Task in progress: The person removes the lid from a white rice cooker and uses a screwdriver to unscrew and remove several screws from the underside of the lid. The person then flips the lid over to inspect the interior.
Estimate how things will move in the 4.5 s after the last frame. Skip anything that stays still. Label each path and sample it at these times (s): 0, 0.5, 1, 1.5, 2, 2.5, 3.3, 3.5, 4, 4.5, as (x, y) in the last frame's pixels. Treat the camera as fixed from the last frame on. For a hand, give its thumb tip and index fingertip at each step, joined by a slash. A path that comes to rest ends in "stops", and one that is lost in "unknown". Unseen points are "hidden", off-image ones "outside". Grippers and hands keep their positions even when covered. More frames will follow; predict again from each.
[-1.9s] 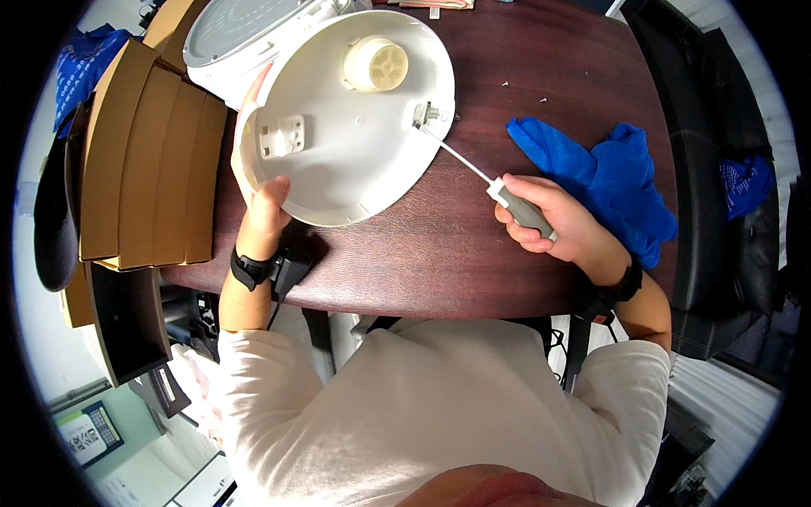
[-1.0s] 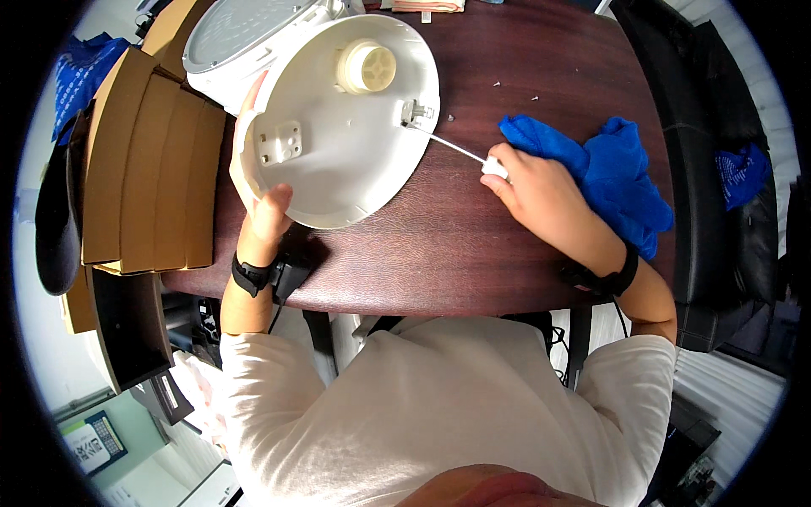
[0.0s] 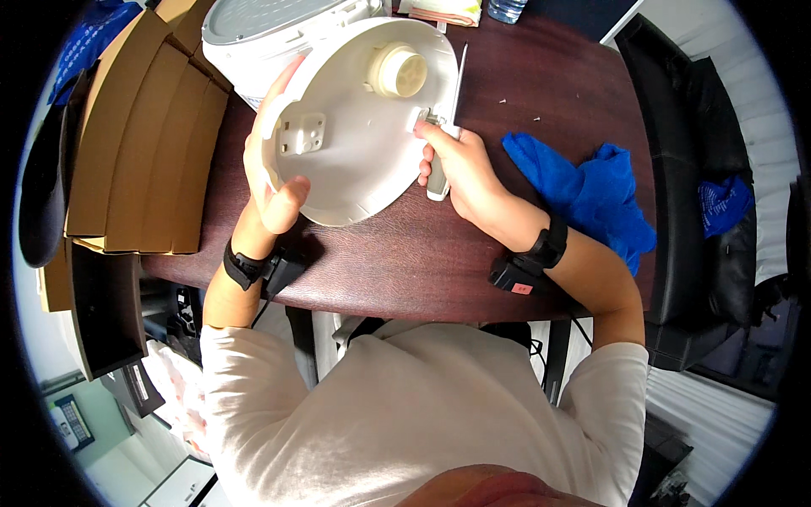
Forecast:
white round rice cooker lid: (357, 123) (356, 123) (356, 123) (354, 121) (355, 122) (355, 121) (351, 120) (348, 118) (299, 122) (279, 142)
screwdriver with gray and white handle: (450, 132) (450, 127) (448, 127) (446, 125) (444, 125) (448, 123) (540, 108) (547, 108) (501, 191) (540, 149)
blue cloth: (589, 193) (589, 193) (589, 193) (589, 193) (589, 193) (589, 193) (589, 193) (589, 193) (589, 193) (626, 205)
left hand: (306, 177)/(302, 78) (305, 176)/(301, 77) (304, 175)/(299, 80) (306, 173)/(296, 81) (306, 175)/(296, 80) (303, 173)/(293, 83) (291, 170)/(283, 100) (293, 173)/(276, 77) (222, 206)/(195, 140) (209, 237)/(170, 160)
right hand: (417, 125)/(416, 138) (419, 123)/(421, 133) (415, 127)/(417, 135) (410, 128)/(412, 137) (410, 131)/(413, 126) (414, 128)/(417, 128) (534, 118)/(536, 112) (540, 118)/(542, 106) (495, 199)/(501, 183) (531, 158)/(542, 143)

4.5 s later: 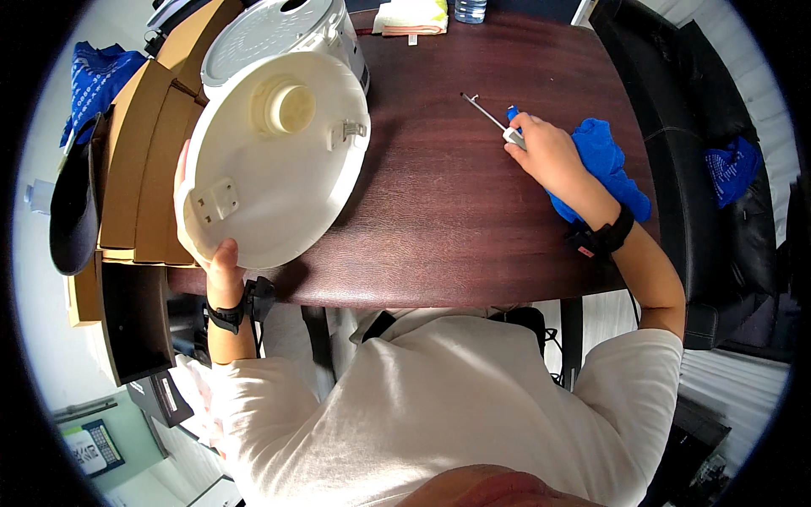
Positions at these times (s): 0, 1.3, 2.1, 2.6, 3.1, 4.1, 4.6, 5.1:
white round rice cooker lid: (275, 161) (347, 216) (348, 209) (358, 210) (362, 209) (364, 210) (366, 211) (329, 204)
screwdriver with gray and white handle: (511, 134) (433, 161) stops
blue cloth: (598, 169) (572, 160) stops
left hand: (222, 240)/(188, 184) (264, 187)/(279, 152) (274, 213)/(273, 163) (325, 242)/(291, 198) (321, 242)/(278, 197) (334, 215)/(316, 156) (337, 217)/(303, 172) (266, 184)/(287, 172)
right hand: (510, 146)/(518, 130) (389, 196)/(388, 172) (378, 217)/(382, 180) (382, 222)/(390, 186) (387, 231)/(404, 196) (411, 200)/(427, 178) (348, 206)/(364, 189) (364, 216)/(367, 190)

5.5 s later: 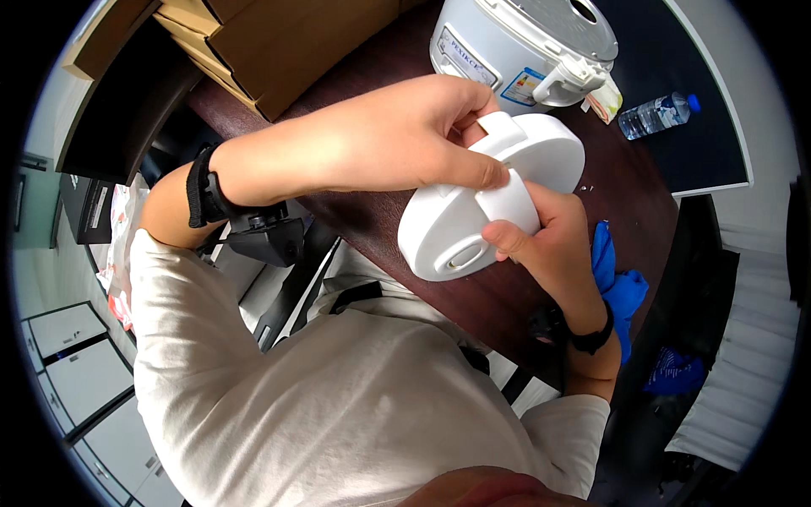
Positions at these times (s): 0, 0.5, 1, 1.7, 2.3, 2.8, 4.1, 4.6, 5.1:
white round rice cooker lid: (488, 193) (515, 188) (510, 148) (479, 134) (488, 128) (505, 147) (535, 269) (546, 276) (539, 273)
left hand: (499, 181)/(496, 149) (475, 221)/(493, 161) (477, 181)/(473, 117) (425, 120)/(413, 81) (403, 134)/(400, 74) (388, 150)/(387, 75) (379, 229)/(350, 206) (369, 262)/(353, 250) (374, 248)/(354, 234)
right hand: (475, 229)/(489, 210) (471, 248)/(497, 214) (451, 193)/(495, 186) (527, 186)/(561, 146) (510, 218)/(548, 151) (518, 229)/(591, 175) (581, 269)/(629, 271) (597, 281)/(635, 283) (595, 280)/(627, 282)

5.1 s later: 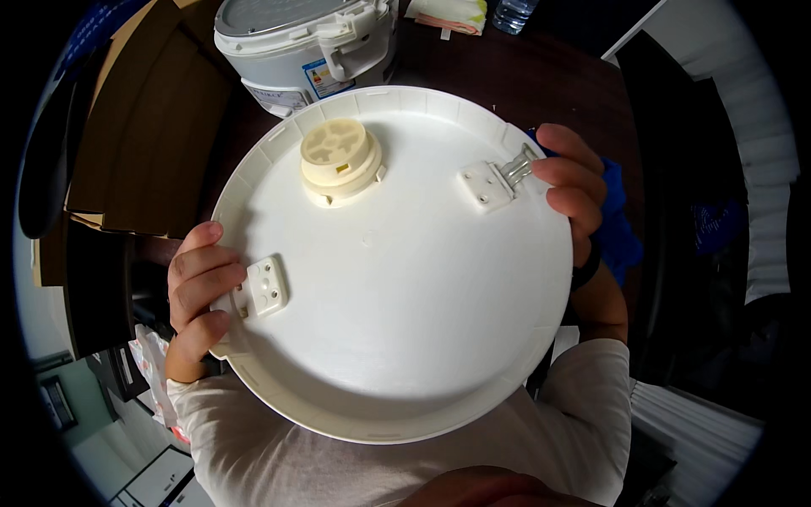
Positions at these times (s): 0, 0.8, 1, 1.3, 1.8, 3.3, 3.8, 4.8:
white round rice cooker lid: (390, 261) (375, 250) (378, 251) (376, 226) (350, 196) (375, 188) (385, 182) (401, 184)
screwdriver with gray and white handle: (463, 176) (463, 176) (463, 176) (463, 176) (463, 176) (475, 168) (544, 182) (624, 207)
left hand: (252, 314)/(216, 317) (263, 294)/(238, 304) (268, 303)/(246, 315) (268, 278)/(247, 287) (270, 252)/(263, 245) (361, 284)/(394, 241) (376, 294)/(392, 227) (522, 136)/(531, 124)
right hand: (495, 219)/(538, 197) (505, 194)/(546, 166) (512, 191)/(549, 179) (484, 179)/(518, 155) (475, 192)/(481, 159) (477, 193)/(501, 182) (533, 194)/(534, 204) (599, 226)/(579, 225)

